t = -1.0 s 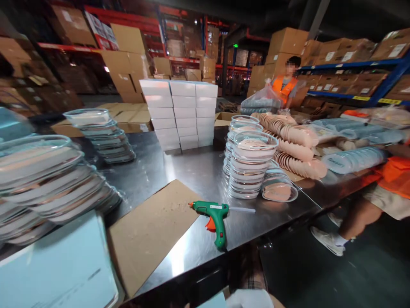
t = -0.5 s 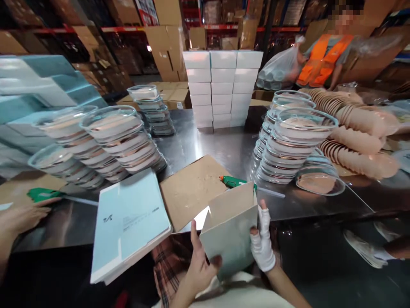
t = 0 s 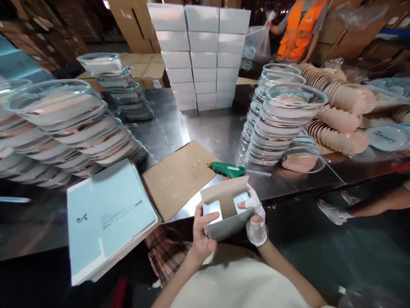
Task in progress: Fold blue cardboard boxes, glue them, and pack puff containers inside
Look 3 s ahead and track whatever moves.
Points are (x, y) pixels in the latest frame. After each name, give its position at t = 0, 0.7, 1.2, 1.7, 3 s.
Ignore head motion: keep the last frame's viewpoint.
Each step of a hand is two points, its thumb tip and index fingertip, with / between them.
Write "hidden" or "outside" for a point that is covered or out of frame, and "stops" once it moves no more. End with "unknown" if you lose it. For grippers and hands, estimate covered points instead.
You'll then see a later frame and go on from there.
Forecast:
green hot glue gun: (229, 170) (228, 175) (260, 183) (233, 207) (226, 170)
light blue cardboard box: (226, 210) (207, 222) (217, 213) (219, 215) (213, 228)
left hand: (217, 239)/(215, 219) (199, 229)/(194, 221) (210, 208)/(206, 201) (217, 209)/(213, 203) (197, 212)/(195, 208)
right hand: (246, 212)/(237, 198) (230, 179)/(235, 180) (242, 196)/(241, 193) (231, 215)/(236, 215) (224, 213)/(216, 201)

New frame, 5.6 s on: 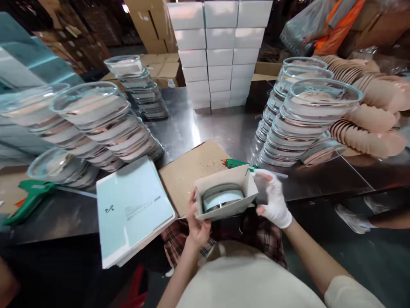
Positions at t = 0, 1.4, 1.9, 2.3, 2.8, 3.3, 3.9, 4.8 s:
green hot glue gun: (237, 163) hidden (255, 206) (258, 173) (249, 175) stops
light blue cardboard box: (225, 195) (233, 210) (232, 214) (226, 213) (232, 220) (227, 223) (217, 213) (223, 163)

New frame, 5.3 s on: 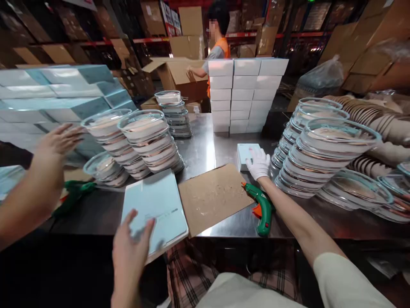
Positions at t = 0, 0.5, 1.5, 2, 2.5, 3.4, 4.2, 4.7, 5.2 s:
green hot glue gun: (261, 204) (261, 204) (261, 204) (261, 204) (261, 204) (261, 204) (260, 199) (257, 235) hidden
light blue cardboard box: (154, 212) (175, 229) (225, 269) (227, 271) (202, 234) (235, 237) (225, 243) (231, 248) (229, 241)
clear oval puff container: hidden hidden (301, 133) (301, 133) (316, 138) hidden hidden hidden hidden
right hand: (248, 158)/(250, 152) (250, 173)/(248, 159) (248, 253)/(237, 251) (270, 189)/(267, 184) (278, 136)/(286, 122) (256, 230)/(250, 222) (258, 210)/(264, 216) (251, 245)/(254, 244) unknown

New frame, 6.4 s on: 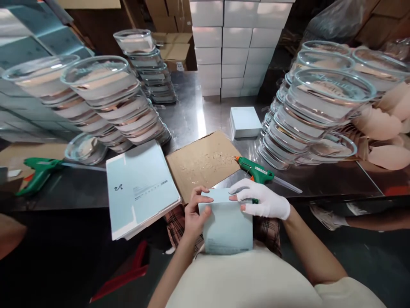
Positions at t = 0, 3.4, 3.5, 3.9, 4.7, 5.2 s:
green hot glue gun: (256, 171) (256, 171) (256, 171) (256, 171) (257, 169) (274, 162)
light blue cardboard box: (227, 222) (235, 181) (233, 187) (233, 189) (234, 189) (223, 200)
clear oval puff container: hidden (233, 182) (232, 191) hidden hidden hidden
left hand: (210, 206)/(211, 203) (215, 204)/(201, 177) unknown
right hand: (240, 207)/(231, 201) (271, 185)/(272, 160) (269, 200)/(257, 172) (252, 183)/(252, 169) (254, 184)/(262, 186) (260, 179)/(266, 178)

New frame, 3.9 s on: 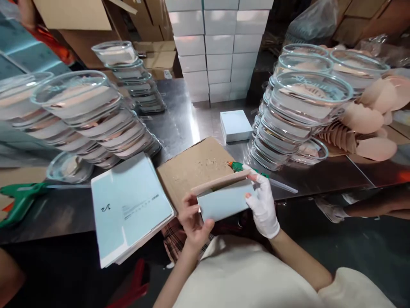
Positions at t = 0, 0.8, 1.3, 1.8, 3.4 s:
green hot glue gun: (241, 168) (250, 173) (265, 166) (240, 211) (242, 173)
light blue cardboard box: (225, 198) (228, 197) (217, 210) (224, 218) (221, 224)
left hand: (209, 221)/(200, 205) (223, 224)/(213, 210) (210, 206)/(203, 199) (222, 208)/(215, 201) (207, 209)/(200, 201)
right hand: (245, 191)/(244, 175) (249, 189)/(258, 190) (253, 185)/(260, 182) (235, 219)/(242, 220) (235, 211)/(224, 196)

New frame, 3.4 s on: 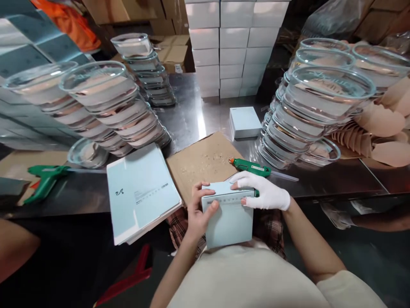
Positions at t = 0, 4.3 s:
light blue cardboard box: (228, 216) (246, 103)
stack of clear puff containers: (115, 107) (105, 88)
left hand: (216, 200)/(208, 192) (148, 127)/(128, 104)
right hand: (243, 204)/(232, 189) (149, 103)/(150, 93)

